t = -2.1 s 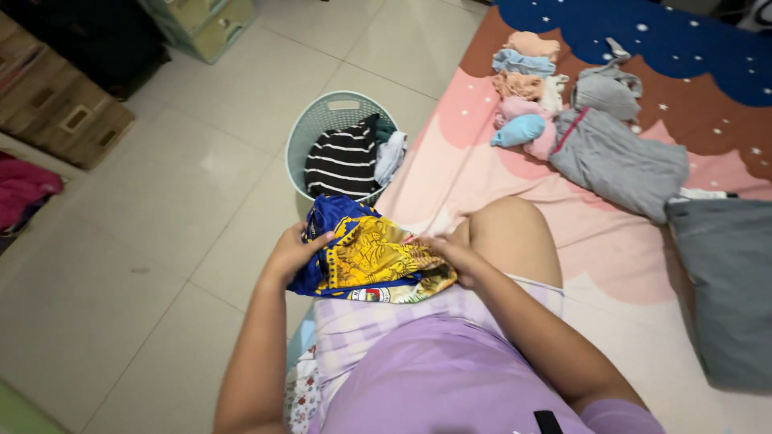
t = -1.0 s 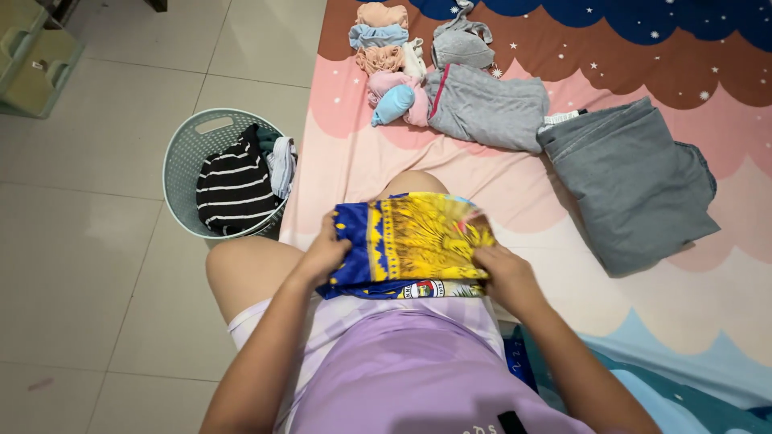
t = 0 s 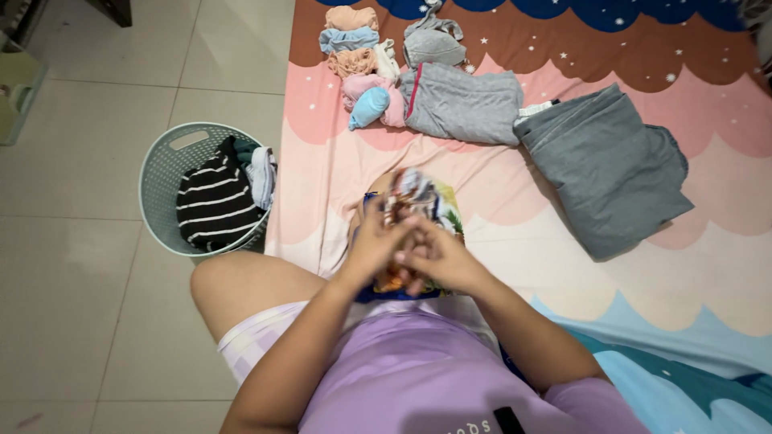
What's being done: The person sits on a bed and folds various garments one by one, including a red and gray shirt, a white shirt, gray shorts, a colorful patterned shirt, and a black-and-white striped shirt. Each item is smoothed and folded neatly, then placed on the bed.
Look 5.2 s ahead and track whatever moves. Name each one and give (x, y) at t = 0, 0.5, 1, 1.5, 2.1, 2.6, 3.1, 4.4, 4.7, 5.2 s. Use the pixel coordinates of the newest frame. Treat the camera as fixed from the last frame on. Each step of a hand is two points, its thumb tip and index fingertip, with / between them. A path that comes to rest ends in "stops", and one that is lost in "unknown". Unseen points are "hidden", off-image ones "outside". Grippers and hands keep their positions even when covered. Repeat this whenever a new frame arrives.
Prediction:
blue and yellow patterned shirt: (416, 223) (412, 240) (493, 152) (511, 175) (496, 168) (489, 161) (510, 173) (499, 183) (498, 177) (503, 172)
left hand: (401, 223)/(391, 200) (369, 244)/(393, 212) (443, 141)/(477, 166) (470, 178)/(458, 170) (388, 172)/(398, 164) (467, 181)/(471, 169) (483, 149)/(478, 149) (463, 145)/(460, 145) (472, 153)/(475, 138) (484, 170)/(492, 165)
right hand: (404, 257)/(403, 217) (431, 243)/(431, 233) (512, 198)/(497, 179) (506, 220)/(491, 198) (399, 181)/(396, 165) (500, 155)/(505, 140) (536, 169)/(541, 176) (546, 193)/(544, 166) (531, 183)/(543, 164) (528, 170)/(518, 148)

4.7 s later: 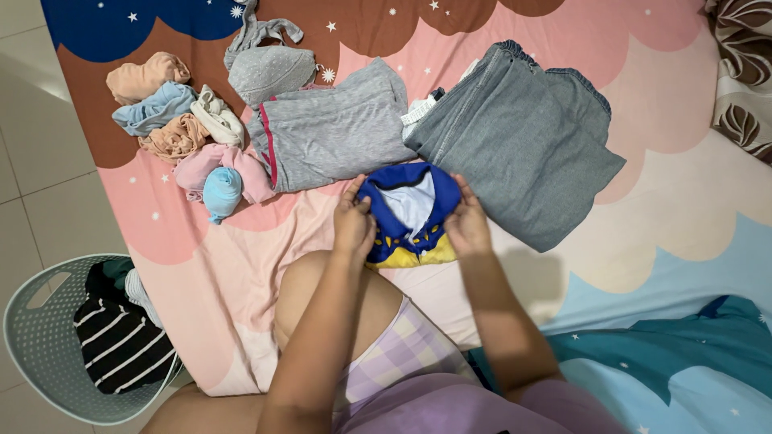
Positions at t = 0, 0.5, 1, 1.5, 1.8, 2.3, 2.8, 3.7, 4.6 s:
black-and-white striped shirt: (121, 345) (121, 345) (121, 345) (121, 345) (121, 345) (128, 356) (35, 432) outside outside
plain black garment: hidden hidden hidden hidden hidden hidden (38, 367) (100, 387) outside
left hand: (370, 198)/(367, 178) (389, 220)/(396, 210) (399, 210)/(391, 180) (280, 281)/(280, 270) (151, 362)/(145, 354) (162, 321)/(166, 321) (66, 427)/(73, 407) outside outside/(82, 422)
right hand: (450, 203)/(455, 174) (438, 198)/(416, 179) (413, 218)/(420, 184) (280, 302)/(241, 282) (155, 369)/(113, 369) (152, 359)/(139, 359) (128, 411)/(105, 382) (116, 326)/(131, 319) (226, 416)/(224, 404)

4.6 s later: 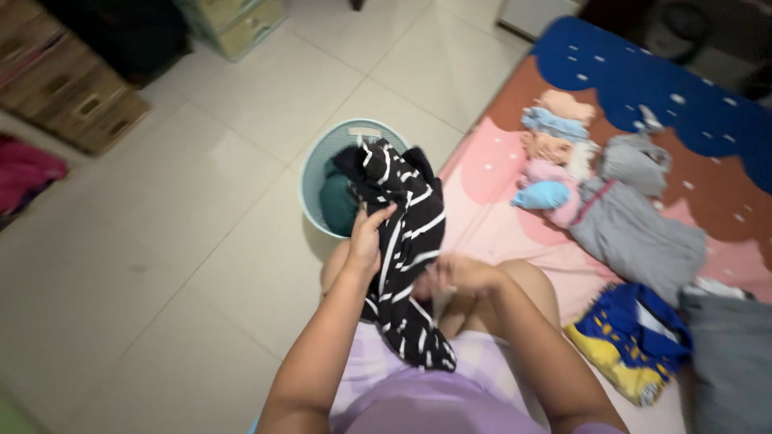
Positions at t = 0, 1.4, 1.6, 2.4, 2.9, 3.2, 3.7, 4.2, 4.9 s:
black-and-white striped shirt: (404, 247) (407, 237) (431, 245) (420, 257) (425, 258) (438, 250) (444, 225) (434, 245) (467, 250)
left hand: (388, 204)/(383, 184) (401, 196)/(410, 193) (425, 213)/(441, 221) (479, 286)/(479, 269) (450, 249)/(450, 242) (353, 192)/(349, 180) (280, 166)/(265, 157) (458, 263)/(469, 240) (327, 168)/(323, 167)
right hand: (426, 271)/(412, 262) (450, 222)/(457, 190) (479, 248)/(478, 208) (491, 276)/(484, 274) (525, 265)/(511, 262) (587, 269)/(595, 251) (663, 231)/(661, 220) (471, 227)/(474, 211) (628, 245)/(631, 245)

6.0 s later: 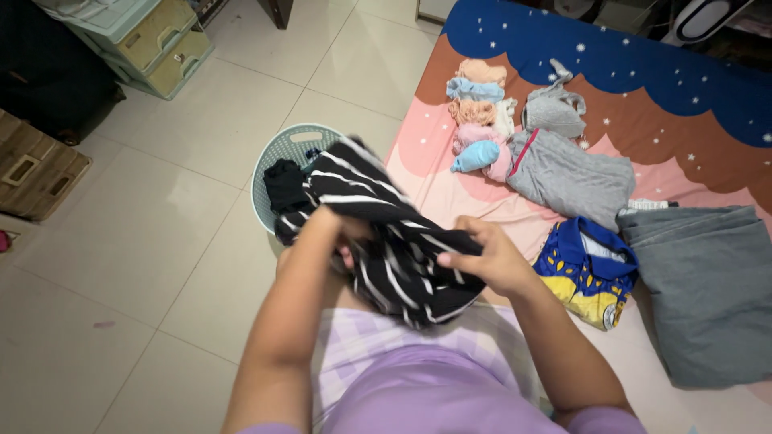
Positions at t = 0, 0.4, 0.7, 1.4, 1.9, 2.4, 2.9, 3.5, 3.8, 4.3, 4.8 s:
black-and-white striped shirt: (388, 241) (386, 247) (352, 258) (372, 208) (392, 246) (398, 236) (420, 219) (407, 223) (407, 219) (400, 243) (404, 231)
left hand: (398, 233)/(388, 252) (412, 220)/(419, 219) (328, 177)/(346, 175) (307, 192)/(329, 181) (279, 209)/(304, 194) (283, 179)/(305, 158) (245, 210)/(239, 201) (370, 258)/(375, 251) (364, 244)/(350, 227) (317, 230)/(292, 225) (430, 235)/(422, 227)
right hand: (441, 258)/(459, 252) (409, 258)/(422, 260) (451, 323)/(428, 323) (454, 170)/(432, 167) (521, 177)/(496, 170) (511, 168)/(487, 163) (594, 194)/(626, 183) (446, 266)/(447, 242) (496, 242)/(498, 227) (515, 218)/(495, 205) (526, 206)/(541, 205)

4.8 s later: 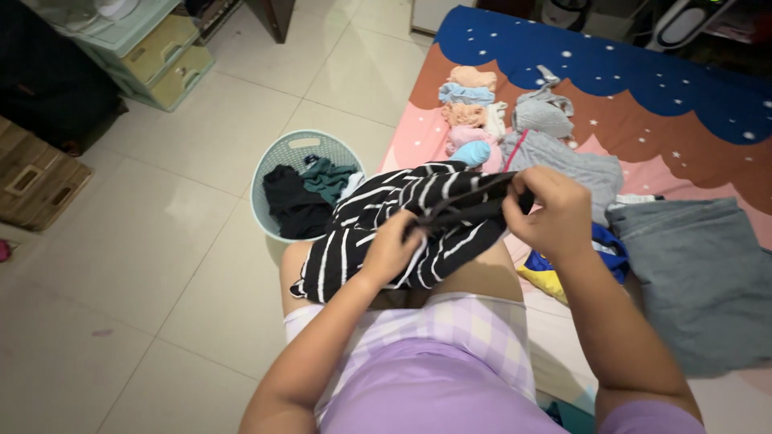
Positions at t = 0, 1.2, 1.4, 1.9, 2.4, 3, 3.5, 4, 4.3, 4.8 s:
black-and-white striped shirt: (398, 223) (503, 188) (340, 221) (360, 230) (354, 209) (341, 227) (401, 210) (421, 251) (425, 249) (404, 197)
left hand: (422, 228)/(415, 222) (389, 74)/(391, 52) (261, 123)/(257, 109) (338, 249)/(345, 233) (317, 188)/(323, 199) (279, 204)/(305, 199) (312, 248)/(296, 219) (331, 283)/(340, 268) (301, 280)/(302, 256) (199, 170)/(207, 150)
right hand: (511, 194)/(524, 192) (713, 170)/(676, 138) (545, 258)/(531, 185) (402, 257)/(391, 237) (404, 213)/(413, 196) (381, 225)/(389, 217) (546, 154)/(562, 139) (582, 262)/(560, 274) (582, 249)/(583, 243) (598, 153)/(597, 132)

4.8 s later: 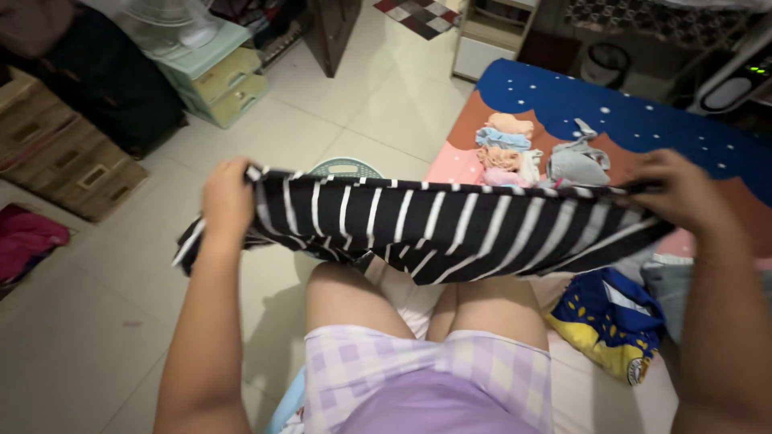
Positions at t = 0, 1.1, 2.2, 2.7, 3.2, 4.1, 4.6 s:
black-and-white striped shirt: (428, 223) (379, 131) (428, 237) (423, 218) (430, 248) (430, 287) (440, 283)
left hand: (238, 180)/(248, 162) (173, 149)/(176, 105) (235, 255)/(266, 257) (234, 220)/(232, 221) (238, 265)/(243, 270) (257, 348)/(251, 350) (275, 317)/(277, 306)
right hand: (628, 198)/(627, 176) (604, 52)/(625, 27) (593, 250)/(566, 254) (606, 207)/(614, 220) (618, 273)/(611, 264) (605, 284)/(619, 281) (338, 309)/(332, 298)

